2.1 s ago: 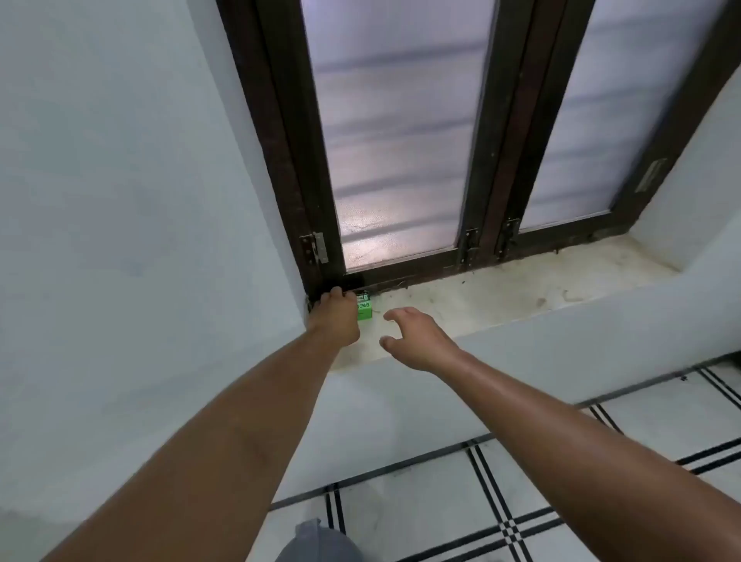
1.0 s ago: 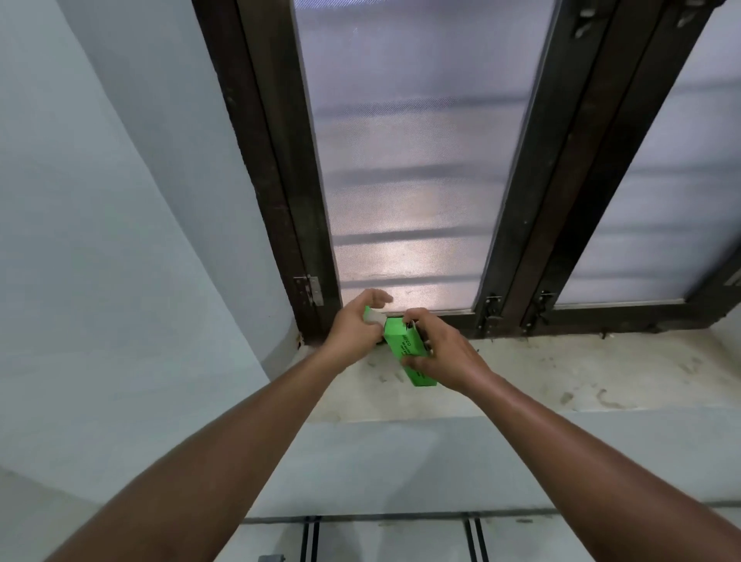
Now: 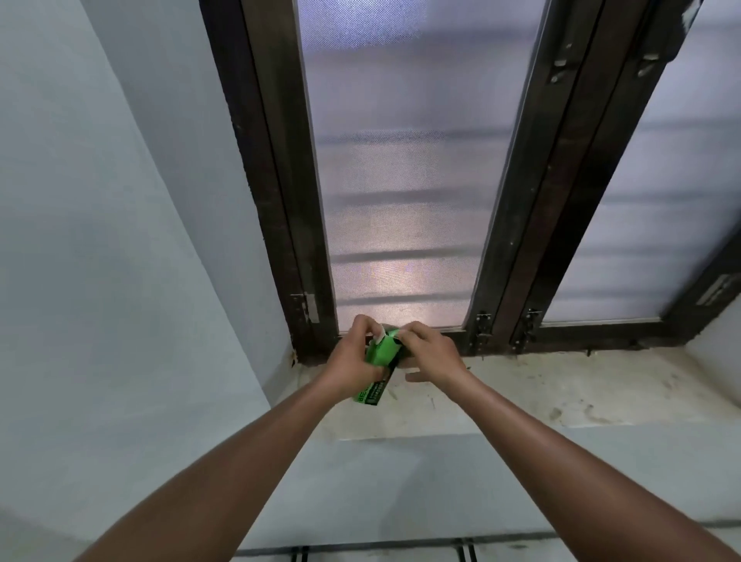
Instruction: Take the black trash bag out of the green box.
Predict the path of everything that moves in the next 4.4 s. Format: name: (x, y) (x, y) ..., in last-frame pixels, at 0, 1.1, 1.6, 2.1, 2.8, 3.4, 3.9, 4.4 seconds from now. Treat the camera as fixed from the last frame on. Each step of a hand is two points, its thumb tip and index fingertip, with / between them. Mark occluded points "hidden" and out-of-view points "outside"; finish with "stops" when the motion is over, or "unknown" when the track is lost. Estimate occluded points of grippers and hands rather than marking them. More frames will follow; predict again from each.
green cardboard box: (380, 365) (404, 348) (346, 374) (329, 376) stops
roll of black trash bags: hidden (418, 358) (410, 357) (388, 378) (396, 385) (389, 382) (398, 381) (399, 379)
black trash bag: hidden hidden hidden hidden (428, 382) (432, 396) (442, 393) (437, 398)
left hand: (385, 372)/(379, 338) (389, 352)/(421, 336) (331, 384)/(363, 359) (392, 363)/(397, 375) (415, 378)/(422, 382) (403, 382)/(411, 380) (409, 382)/(414, 381) (411, 379)/(415, 379)
right hand: (402, 338)/(393, 339) (424, 370)/(404, 348) (424, 360)/(429, 351) (417, 376)/(409, 366) (438, 371)/(426, 370) (420, 365)/(427, 368) (450, 387)/(421, 363) (426, 376)/(423, 369)

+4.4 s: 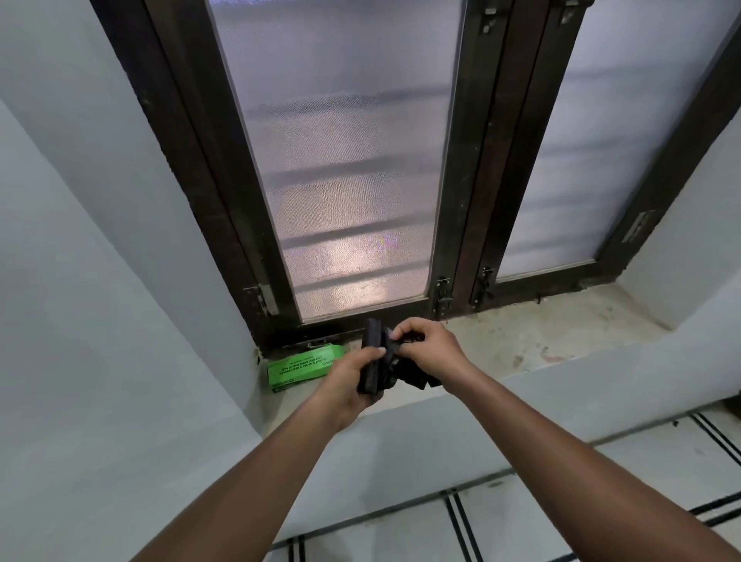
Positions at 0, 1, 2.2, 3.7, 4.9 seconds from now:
roll of black trash bags: (372, 356) (360, 360) (362, 365) (367, 347) (367, 321)
black trash bag: (411, 367) (406, 364) (410, 367) (411, 373) (411, 352)
left hand: (384, 354)/(388, 354) (374, 344)/(384, 350) (367, 342)/(383, 347) (370, 337)/(370, 333) (364, 319)/(382, 303)
right hand: (397, 348)/(394, 342) (380, 344)/(396, 343) (411, 352)/(384, 352) (402, 353)/(387, 345) (396, 328)/(389, 336)

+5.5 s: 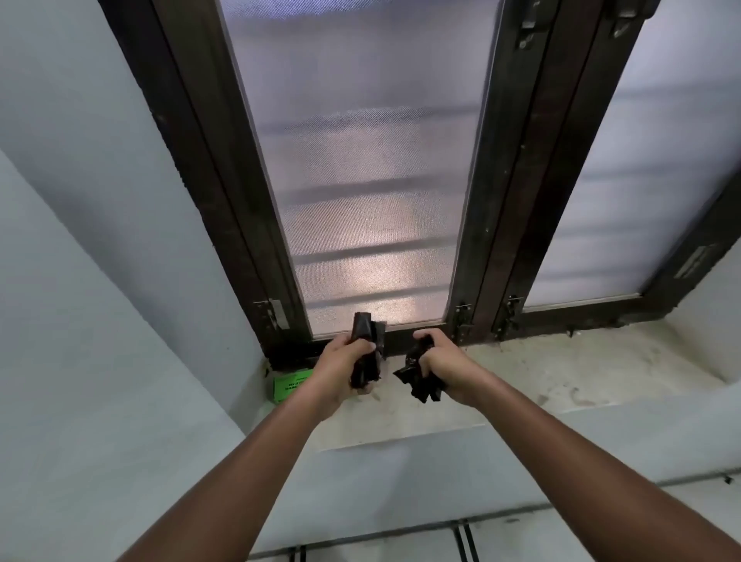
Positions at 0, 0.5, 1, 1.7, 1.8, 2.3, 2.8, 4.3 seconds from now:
green cardboard box: (294, 384) (294, 384) (294, 384) (294, 384) (294, 384) (304, 383) (301, 381) (311, 385)
roll of black trash bags: (364, 349) (354, 373) (382, 381) (387, 376) (383, 374) (375, 363) (372, 354) hidden
black trash bag: (420, 373) (407, 368) (420, 384) (399, 397) stops
left hand: (372, 349)/(374, 344) (352, 370)/(359, 356) (386, 377)/(382, 384) (368, 381)/(367, 364) (368, 374)/(368, 360) (345, 383)/(347, 359) (341, 358)/(339, 349) (310, 379)/(318, 356)
right hand: (430, 375)/(409, 340) (439, 368)/(424, 348) (453, 370)/(434, 359) (393, 398)/(402, 376) (383, 405)/(392, 370) (379, 365)/(375, 363) (370, 368)/(369, 356) (343, 370)/(333, 368)

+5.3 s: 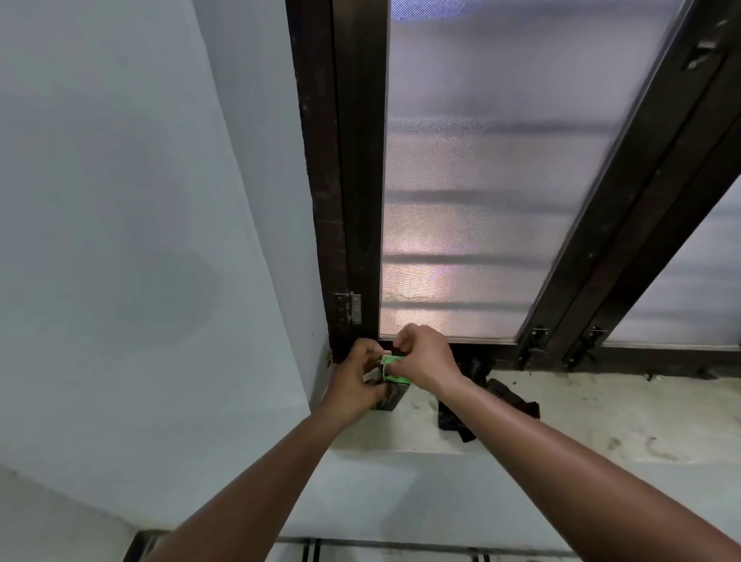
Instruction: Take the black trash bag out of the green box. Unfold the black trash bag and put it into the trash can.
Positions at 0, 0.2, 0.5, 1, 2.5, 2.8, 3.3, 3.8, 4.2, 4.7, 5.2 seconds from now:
green cardboard box: (393, 381) (388, 377) (392, 387) (378, 379) (361, 394) stops
black trash bag: (484, 402) (484, 402) (484, 402) (484, 402) outside outside hidden hidden hidden hidden hidden
left hand: (395, 390)/(387, 355) (386, 385)/(388, 360) (370, 343)/(359, 351) (354, 387)/(359, 372) (441, 494)/(462, 437) outside outside outside unknown
right hand: (390, 369)/(395, 351) (407, 351)/(408, 345) (397, 396)/(403, 383) (404, 382)/(397, 376) (575, 549)/(557, 542) outside outside unknown

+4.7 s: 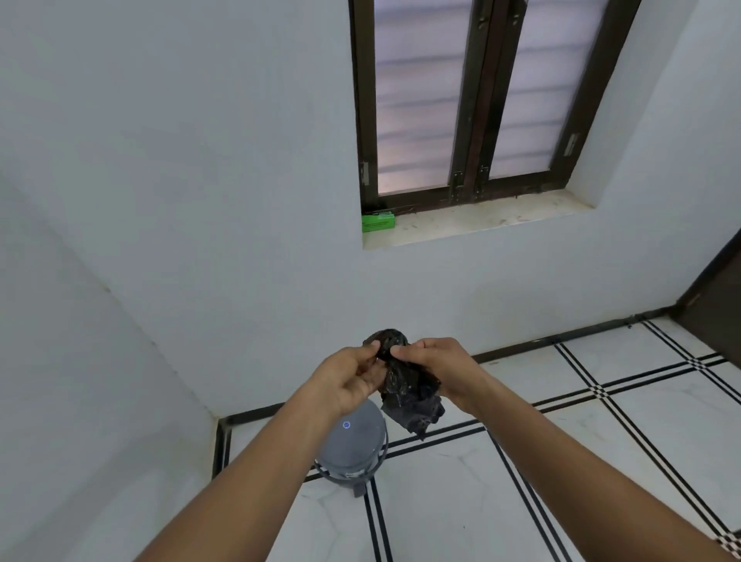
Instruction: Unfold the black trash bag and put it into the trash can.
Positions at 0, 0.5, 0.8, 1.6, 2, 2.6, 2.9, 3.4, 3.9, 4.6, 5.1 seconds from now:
black trash bag: (405, 382) (344, 401) (330, 381) (338, 378) (348, 347) (337, 369) (360, 348) (339, 412) (337, 420) (332, 481) (295, 435)
left hand: (383, 347)/(386, 350) (328, 347)/(322, 361) (315, 370)/(326, 373) (307, 335)/(299, 346) (304, 397)/(296, 327) (289, 362)/(281, 346) (296, 398)/(299, 340) (278, 453)/(287, 433) (268, 470)/(270, 461) (267, 477)/(269, 455) (238, 432)/(223, 383)
right hand: (392, 353)/(405, 362) (354, 383)/(356, 385) (334, 364)/(337, 379) (392, 368)/(368, 366) (390, 357)/(397, 314) (418, 373)/(392, 365) (408, 356)/(421, 319) (408, 403)/(404, 396) (413, 447)/(411, 435) (402, 445)/(393, 444) (379, 400)/(370, 373)

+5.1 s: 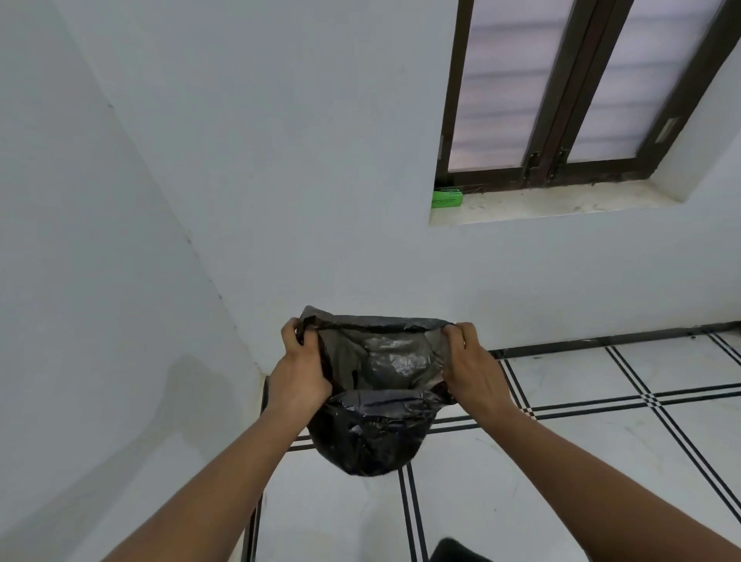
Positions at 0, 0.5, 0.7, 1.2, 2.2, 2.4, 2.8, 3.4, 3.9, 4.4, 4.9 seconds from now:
black trash bag: (375, 388) (367, 375) (367, 363) (369, 338) (374, 378) (376, 395) (378, 413) (384, 393) stops
left hand: (322, 379)/(310, 333) (322, 393)/(318, 335) (321, 383)/(324, 324) (330, 366)/(331, 316) (336, 406)/(336, 406) (344, 422)/(343, 419) (354, 420)/(355, 412) (364, 392)/(370, 373) (353, 391)/(361, 375) (353, 386)/(357, 377) (351, 397)/(357, 393)
right hand: (457, 367)/(449, 340) (432, 369)/(421, 359) (426, 362)/(410, 361) (414, 347)/(412, 342) (402, 369)/(401, 376) (400, 384)/(400, 392) (395, 403)/(396, 412) (391, 394)/(397, 385) (416, 389)/(409, 377) (409, 367)/(399, 366) (423, 388)/(417, 385)

